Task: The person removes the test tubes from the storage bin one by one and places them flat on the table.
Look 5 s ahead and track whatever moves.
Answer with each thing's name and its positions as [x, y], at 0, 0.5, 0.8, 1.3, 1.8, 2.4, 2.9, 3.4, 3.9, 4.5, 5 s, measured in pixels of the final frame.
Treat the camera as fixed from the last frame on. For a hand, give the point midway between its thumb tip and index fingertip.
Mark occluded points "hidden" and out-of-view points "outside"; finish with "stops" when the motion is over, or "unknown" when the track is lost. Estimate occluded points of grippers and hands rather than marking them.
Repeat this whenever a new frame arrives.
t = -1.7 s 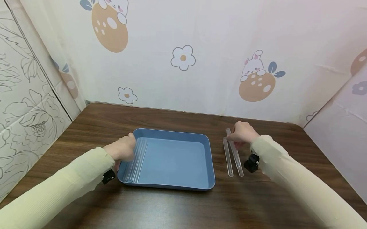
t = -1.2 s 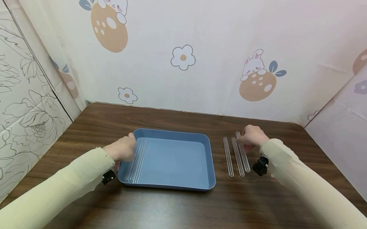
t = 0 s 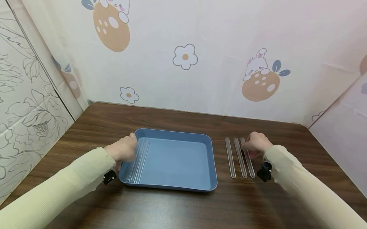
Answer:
right hand: [252, 151] [252, 150] [254, 146] [246, 137] [226, 135] [208, 138] [192, 142] [182, 145] [172, 147] [161, 149] [152, 152]

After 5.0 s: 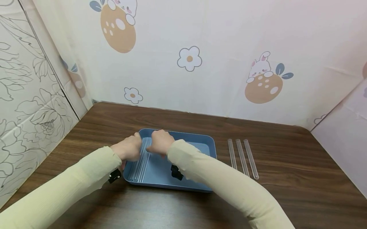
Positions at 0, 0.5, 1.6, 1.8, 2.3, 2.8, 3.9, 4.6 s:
clear test tube: [146, 162] [145, 161] [166, 158] [170, 152] [177, 149] [188, 144] [217, 140] [226, 144]
right hand: [156, 152] [154, 154] [165, 148] [169, 144] [176, 142] [188, 137] [218, 134] [229, 138]

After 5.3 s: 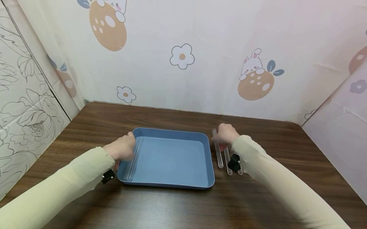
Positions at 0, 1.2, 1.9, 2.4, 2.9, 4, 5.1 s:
clear test tube: [136, 160] [136, 160] [136, 160] [136, 160] [136, 160] [136, 160] [150, 161]
right hand: [222, 142] [222, 140] [210, 129] [189, 133] [171, 139] [147, 146] [147, 147]

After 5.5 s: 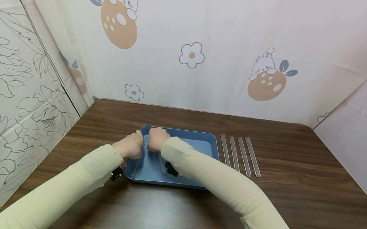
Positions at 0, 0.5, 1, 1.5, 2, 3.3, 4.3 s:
clear test tube: [159, 158] [165, 152] [173, 146] [190, 138] [206, 136] [232, 143] [255, 151]
right hand: [156, 147] [162, 142] [172, 138] [193, 130] [211, 129] [237, 138] [259, 145]

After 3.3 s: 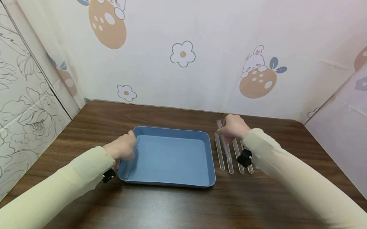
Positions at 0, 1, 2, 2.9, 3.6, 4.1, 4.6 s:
clear test tube: [224, 141] [251, 145] [263, 146] [262, 148] [263, 151] stops
right hand: [229, 135] [251, 142] [259, 148] [259, 147] [259, 143] [233, 136] [215, 137]

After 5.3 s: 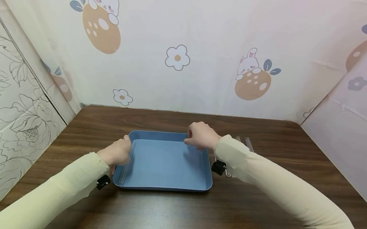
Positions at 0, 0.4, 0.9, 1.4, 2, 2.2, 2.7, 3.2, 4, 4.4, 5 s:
clear test tube: [127, 164] [127, 164] [127, 164] [127, 164] [127, 164] [126, 164] [138, 163] [148, 162] [160, 154] [170, 148] [185, 141]
right hand: [193, 143] [181, 146] [165, 151] [146, 153] [138, 151] [136, 151] [135, 151] [142, 153] [157, 141] [169, 138] [186, 132]

